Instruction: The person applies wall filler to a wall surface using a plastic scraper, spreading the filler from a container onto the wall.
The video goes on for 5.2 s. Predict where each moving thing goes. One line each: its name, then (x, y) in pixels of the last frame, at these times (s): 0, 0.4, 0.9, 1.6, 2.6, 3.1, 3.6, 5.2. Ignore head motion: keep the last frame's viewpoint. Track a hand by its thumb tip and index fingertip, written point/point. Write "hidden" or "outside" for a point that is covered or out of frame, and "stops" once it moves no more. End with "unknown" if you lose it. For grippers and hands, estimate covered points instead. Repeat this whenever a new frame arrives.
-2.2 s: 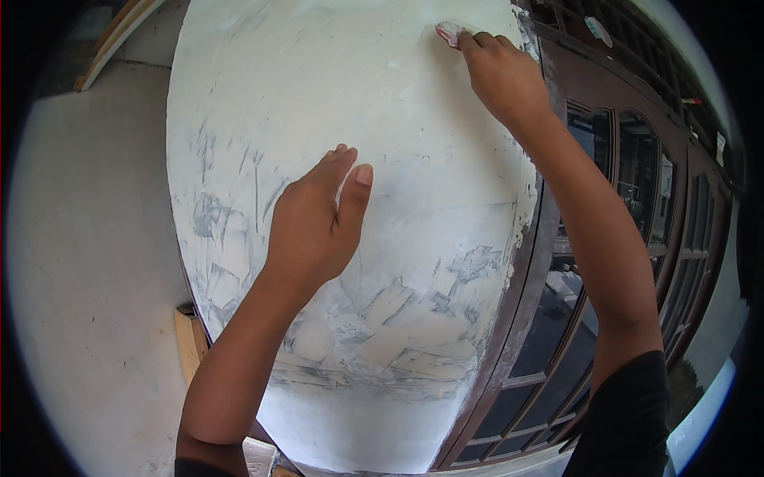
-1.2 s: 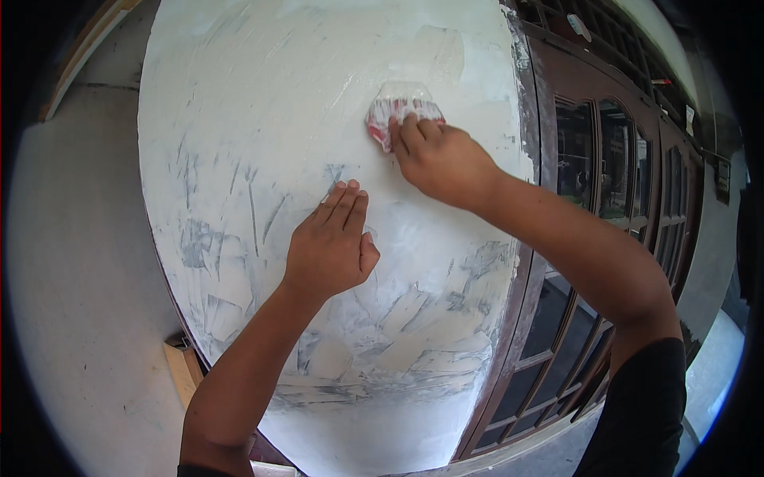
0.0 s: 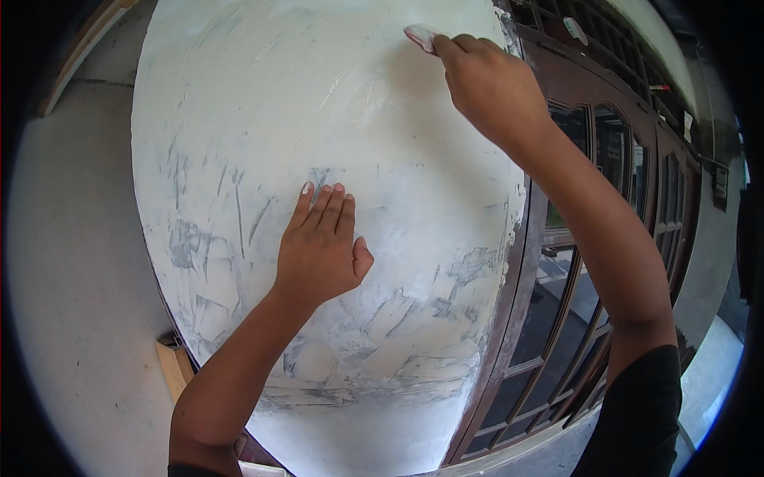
red plastic scraper: (425, 39) (365, 113) (386, 90) (382, 120) (366, 121) (349, 168) (385, 170) (415, 123)
right hand: (457, 69)/(453, 55) (393, 145)/(396, 132) (422, 106)/(419, 92) (403, 152)/(386, 127) (381, 158)/(376, 138) (379, 189)/(381, 178) (421, 193)/(411, 169) (458, 138)/(443, 118)

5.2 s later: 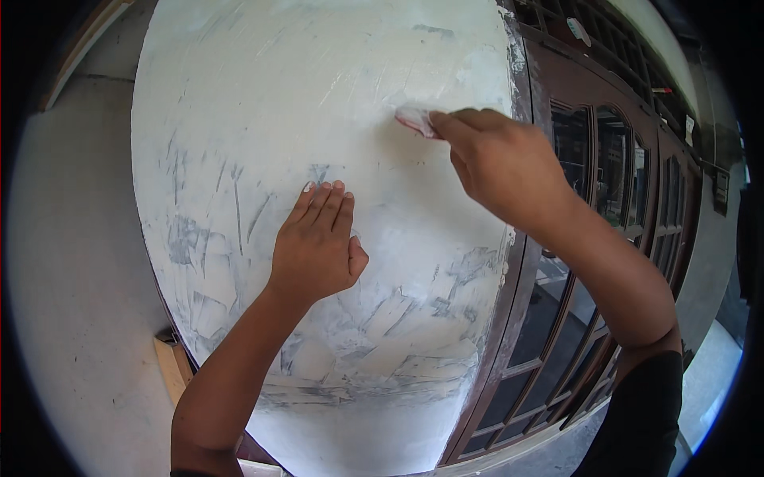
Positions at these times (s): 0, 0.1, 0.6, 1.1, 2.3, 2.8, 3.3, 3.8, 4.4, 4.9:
red plastic scraper: (420, 122) (455, 23) (462, 31) (453, 296) outside outside outside outside outside outside
left hand: (346, 238)/(346, 199) (353, 234)/(353, 196) (348, 240)/(350, 198) (347, 317)/(345, 276) outside outside outside outside (209, 474)/outside unknown
right hand: (462, 138)/(448, 117) (490, 48)/(479, 30) (487, 59)/(479, 47) (470, 328)/(465, 305) outside outside outside outside outside outside

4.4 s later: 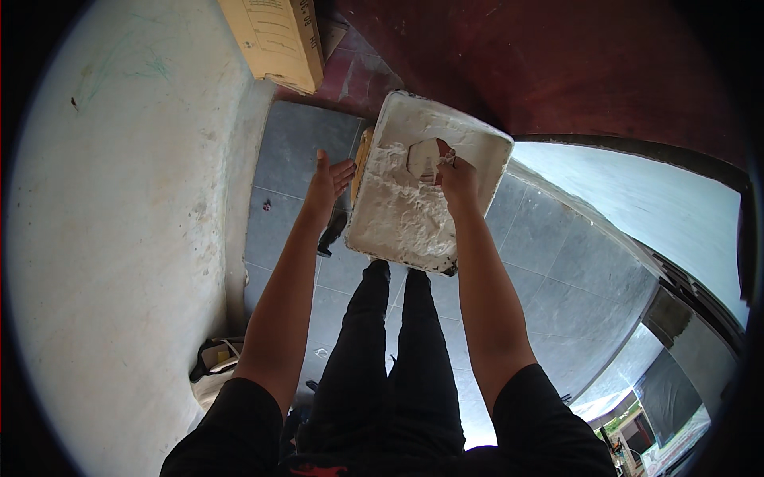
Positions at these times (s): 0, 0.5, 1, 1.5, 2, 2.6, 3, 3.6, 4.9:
red plastic scraper: (430, 161) (411, 169) (436, 178) (416, 177) (413, 168) (426, 166) (463, 174) (657, 278) hidden
right hand: (439, 165)/(438, 166) (421, 172)/(416, 167) (447, 177)/(446, 181) (430, 177)/(427, 179) (419, 167)/(415, 164) (437, 173)/(431, 159) (475, 184)/(469, 152) (662, 303)/(661, 263) unknown

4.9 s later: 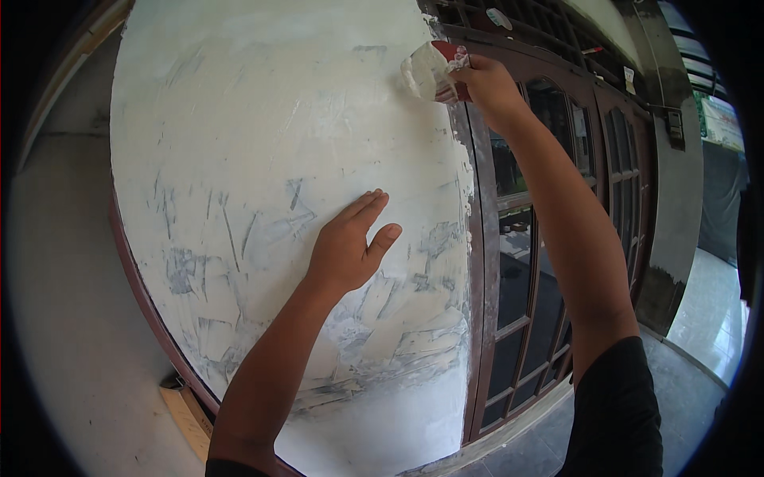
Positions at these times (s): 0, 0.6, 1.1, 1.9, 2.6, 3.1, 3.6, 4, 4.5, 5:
red plastic scraper: (436, 72) (408, 135) (401, 128) (418, 147) (414, 57) (409, 55) (396, 51) (393, 131) (413, 163) (406, 177)
right hand: (450, 72)/(444, 68) (427, 151)/(414, 132) (430, 143)/(418, 127) (438, 171)/(419, 153) (442, 68)/(435, 57) (437, 68)/(430, 59) (425, 62)/(414, 56) (427, 138)/(416, 130) (448, 171)/(432, 159) (434, 183)/(417, 166)

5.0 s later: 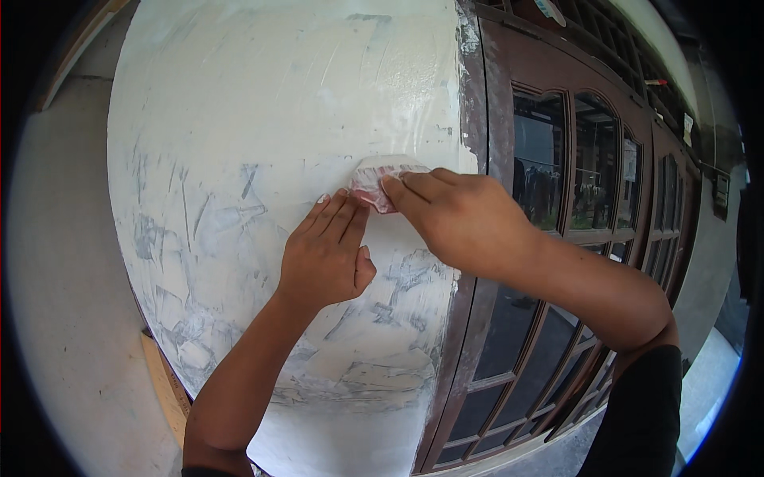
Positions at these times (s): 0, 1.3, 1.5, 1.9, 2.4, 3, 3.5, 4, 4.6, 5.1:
red plastic scraper: (384, 181) (419, 16) (412, 149) (402, 18) (407, 43) (424, 27) (417, 152) (418, 264) (416, 262) (419, 303)
right hand: (421, 196)/(402, 170) (458, 33)/(446, 16) (432, 189)/(413, 157) (440, 38)/(425, 21) (454, 59)/(437, 46) (469, 52)/(449, 27) (465, 181)/(441, 150) (447, 293)/(429, 266) (452, 295)/(433, 258) (446, 325)/(427, 298)

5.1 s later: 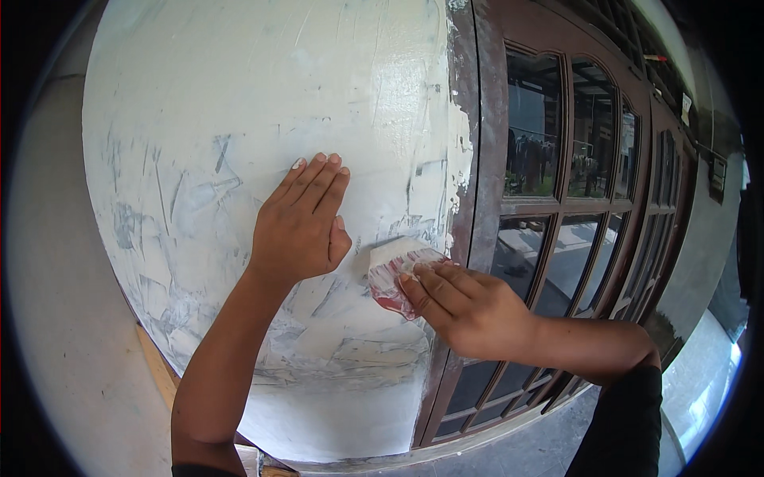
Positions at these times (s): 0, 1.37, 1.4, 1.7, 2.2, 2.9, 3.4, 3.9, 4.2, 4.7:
red plastic scraper: (405, 274) (405, 353) (407, 361) (377, 417) outside outside (222, 457) (252, 472) (255, 475) (245, 475)
left hand: (325, 218)/(340, 171) (316, 293)/(312, 247) (311, 320)/(304, 273) (306, 429)/(304, 404) outside/(229, 476) outside outside outside outside outside
right hand: (436, 298)/(413, 269) (426, 377)/(415, 357) (424, 382)/(416, 362) (392, 426)/(386, 421) outside/(296, 476) outside (226, 459)/(226, 457) (254, 471)/(257, 471) (258, 475)/(261, 475) (248, 475)/(249, 475)

